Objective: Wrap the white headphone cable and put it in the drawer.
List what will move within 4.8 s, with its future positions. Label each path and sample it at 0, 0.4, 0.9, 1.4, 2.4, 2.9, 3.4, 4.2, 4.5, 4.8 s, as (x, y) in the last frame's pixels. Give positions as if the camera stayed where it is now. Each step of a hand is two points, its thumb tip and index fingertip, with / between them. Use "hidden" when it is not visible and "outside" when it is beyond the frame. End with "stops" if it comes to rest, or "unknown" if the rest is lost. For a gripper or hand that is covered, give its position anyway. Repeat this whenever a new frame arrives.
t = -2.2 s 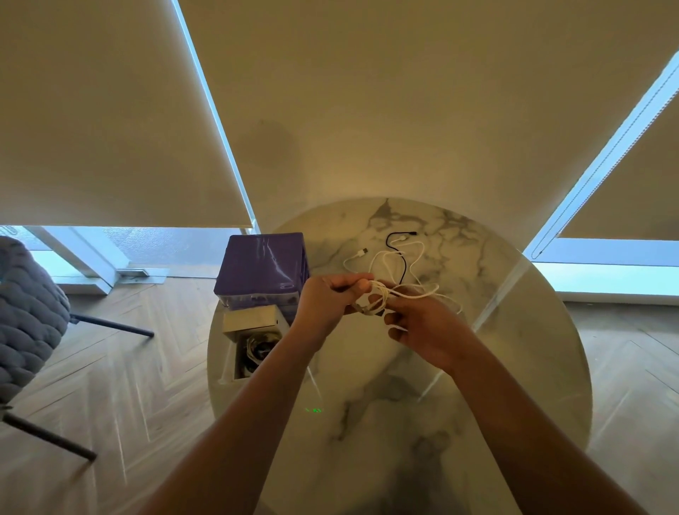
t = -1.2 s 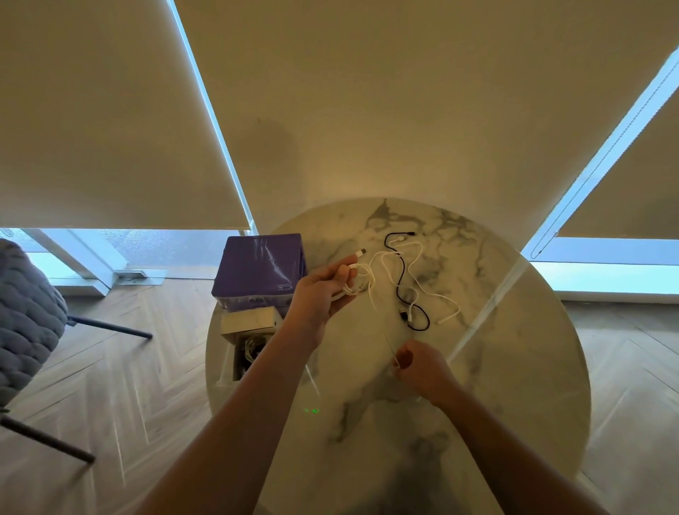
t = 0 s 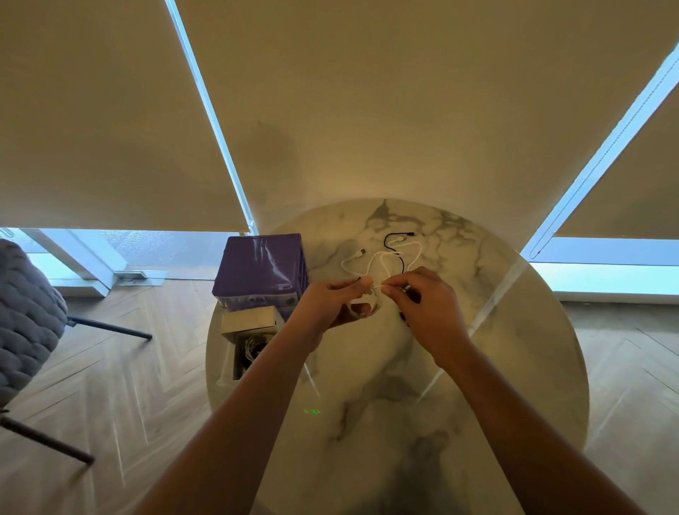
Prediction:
left hand: (372, 280)/(372, 285) (362, 283)/(363, 284) (361, 289)/(363, 288) (363, 288)/(365, 287) (357, 279)/(358, 277) (363, 281)/(376, 280) (363, 279)/(366, 286) (359, 277)/(366, 277) (353, 275)/(362, 276) (360, 279)/(366, 284)
right hand: (385, 286)/(385, 285) (389, 307)/(383, 304) (402, 310)/(395, 310) (384, 305)/(371, 290) (376, 373)/(384, 364) (371, 303)/(373, 317) (376, 309)/(369, 307) (394, 295)/(383, 285) (392, 314)/(387, 312) (404, 291)/(395, 284)

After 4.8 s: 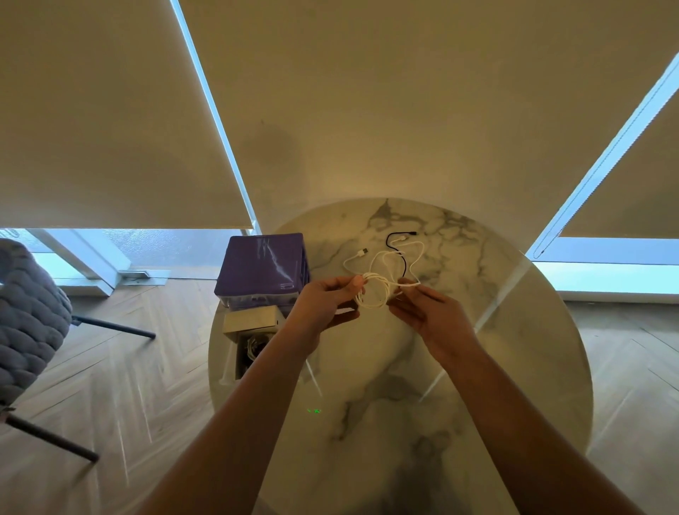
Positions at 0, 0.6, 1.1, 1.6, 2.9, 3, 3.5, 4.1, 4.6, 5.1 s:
white cable: (375, 290) (378, 289) (365, 291) (368, 297) (361, 306) (360, 306) (372, 296) (375, 293) (379, 290) (380, 284)
left hand: (361, 279)/(367, 284) (363, 275)/(368, 271) (352, 276)/(352, 271) (355, 282)/(370, 279) (361, 285)/(368, 300) (361, 285)/(367, 298) (368, 278)/(373, 287) (366, 280)/(377, 283) (368, 277)/(376, 276) (365, 273)/(375, 274)
right hand: (405, 291)/(396, 284) (378, 292)/(368, 284) (363, 344)/(360, 333) (378, 303)/(374, 306) (380, 307)/(374, 295) (382, 306)/(373, 294) (390, 291)/(385, 281) (394, 294)/(386, 283) (385, 292)/(376, 282) (376, 288)/(380, 285)

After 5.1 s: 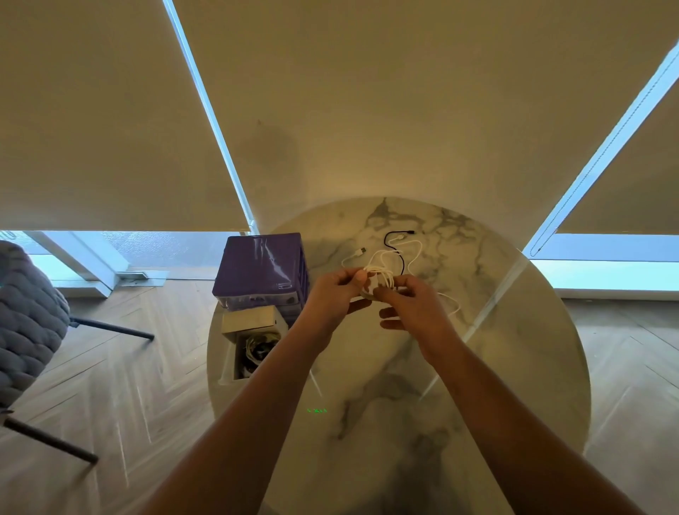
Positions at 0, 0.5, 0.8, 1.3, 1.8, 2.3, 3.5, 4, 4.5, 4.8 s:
white cable: (378, 282) (368, 302) (367, 303) (364, 309) (351, 305) (320, 337) (263, 353) (265, 344) stops
left hand: (363, 272)/(373, 273) (365, 283)/(371, 294) (360, 282)/(367, 292) (354, 287)/(364, 301) (342, 290)/(353, 300) (307, 316)/(321, 326) (250, 343)/(255, 345) (249, 367)/(231, 344) (248, 367)/(231, 347) (255, 361)/(245, 350)
right hand: (374, 287)/(378, 284) (376, 304)/(370, 292) (374, 300)/(364, 288) (378, 308)/(374, 289) (356, 303)/(365, 297) (326, 335)/(329, 336) (271, 346)/(279, 347) (270, 339)/(278, 347) (272, 343)/(275, 340) (306, 337)/(305, 339)

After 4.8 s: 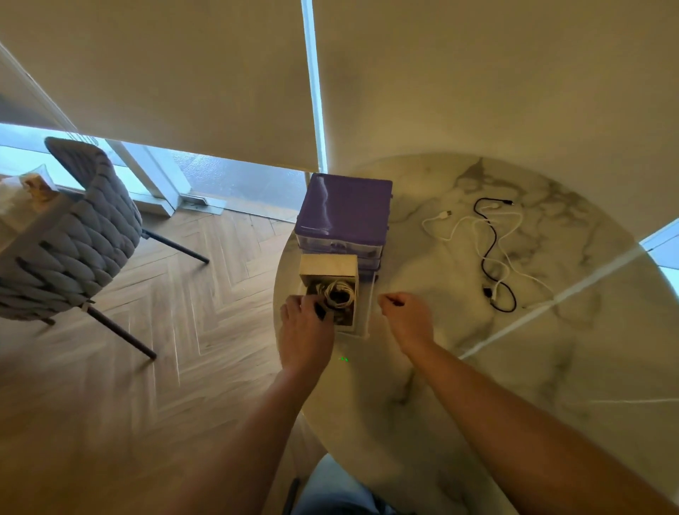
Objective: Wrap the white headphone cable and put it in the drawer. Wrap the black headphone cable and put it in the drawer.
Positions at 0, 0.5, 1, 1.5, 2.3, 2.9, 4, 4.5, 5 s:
black cable: (486, 254) (486, 254) (486, 254) (493, 266) (487, 245) (455, 262) (480, 235) (462, 246) (460, 262)
left hand: (328, 309)/(317, 295) (438, 302)/(436, 299) (461, 310)/(460, 306) (466, 293)/(472, 298) (461, 238)/(472, 261) (460, 219)/(483, 225) (475, 229)/(487, 237) (469, 209)/(489, 212) (466, 223)/(481, 232)
right hand: (381, 296)/(378, 297) (495, 305)/(486, 311) (506, 323)/(504, 320) (484, 302)/(483, 293) (502, 262)/(486, 263) (469, 270)/(454, 280) (511, 240)/(491, 238) (485, 262)/(467, 251) (500, 262)/(501, 275)

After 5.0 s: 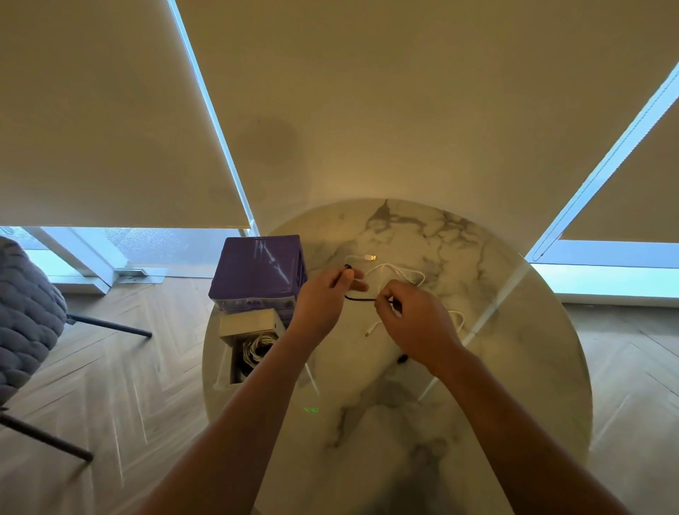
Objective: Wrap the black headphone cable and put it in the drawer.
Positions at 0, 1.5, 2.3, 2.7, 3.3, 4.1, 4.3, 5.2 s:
black cable: (363, 298) (369, 293) (372, 289) (374, 291) (373, 297) (362, 283) (362, 283) (376, 287)
left hand: (349, 267)/(364, 273) (359, 266)/(365, 281) (367, 271)/(367, 267) (368, 272)/(367, 277) (365, 279)/(373, 283) (344, 271)/(352, 276) (342, 271)/(350, 275) (363, 279)/(371, 282)
right hand: (380, 297)/(383, 307) (377, 286)/(376, 292) (379, 285)/(377, 296) (383, 284)/(379, 293) (382, 287)/(377, 291) (372, 326)/(366, 319) (372, 326)/(362, 323) (369, 309)/(363, 301)

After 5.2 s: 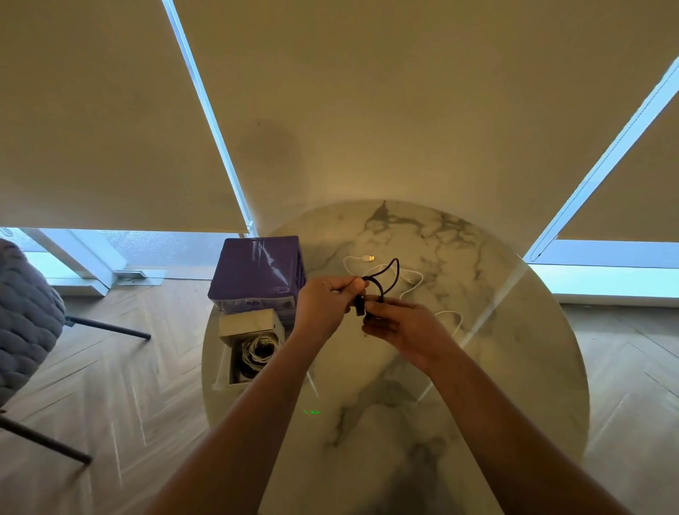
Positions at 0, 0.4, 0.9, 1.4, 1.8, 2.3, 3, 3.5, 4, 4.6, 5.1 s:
black cable: (375, 287) (357, 280) (354, 277) (365, 283) (362, 280) (363, 298) (366, 298) (371, 295) (374, 294) (362, 292) (371, 295)
left hand: (361, 279)/(369, 282) (346, 262)/(353, 266) (344, 259)/(350, 261) (355, 265)/(362, 268) (348, 274)/(355, 274) (363, 282)/(361, 278) (357, 284)/(358, 280) (362, 280)/(364, 277) (364, 281)/(367, 281) (350, 275)/(356, 278) (360, 284)/(372, 287)
right hand: (367, 308)/(361, 300) (371, 352)/(375, 349) (367, 346)/(378, 335) (371, 304)/(368, 294) (382, 278)/(374, 271) (382, 285)/(371, 277) (398, 297)/(389, 298) (381, 293)/(372, 284) (370, 315)/(371, 292) (374, 348)/(373, 331) (372, 309)/(375, 311)

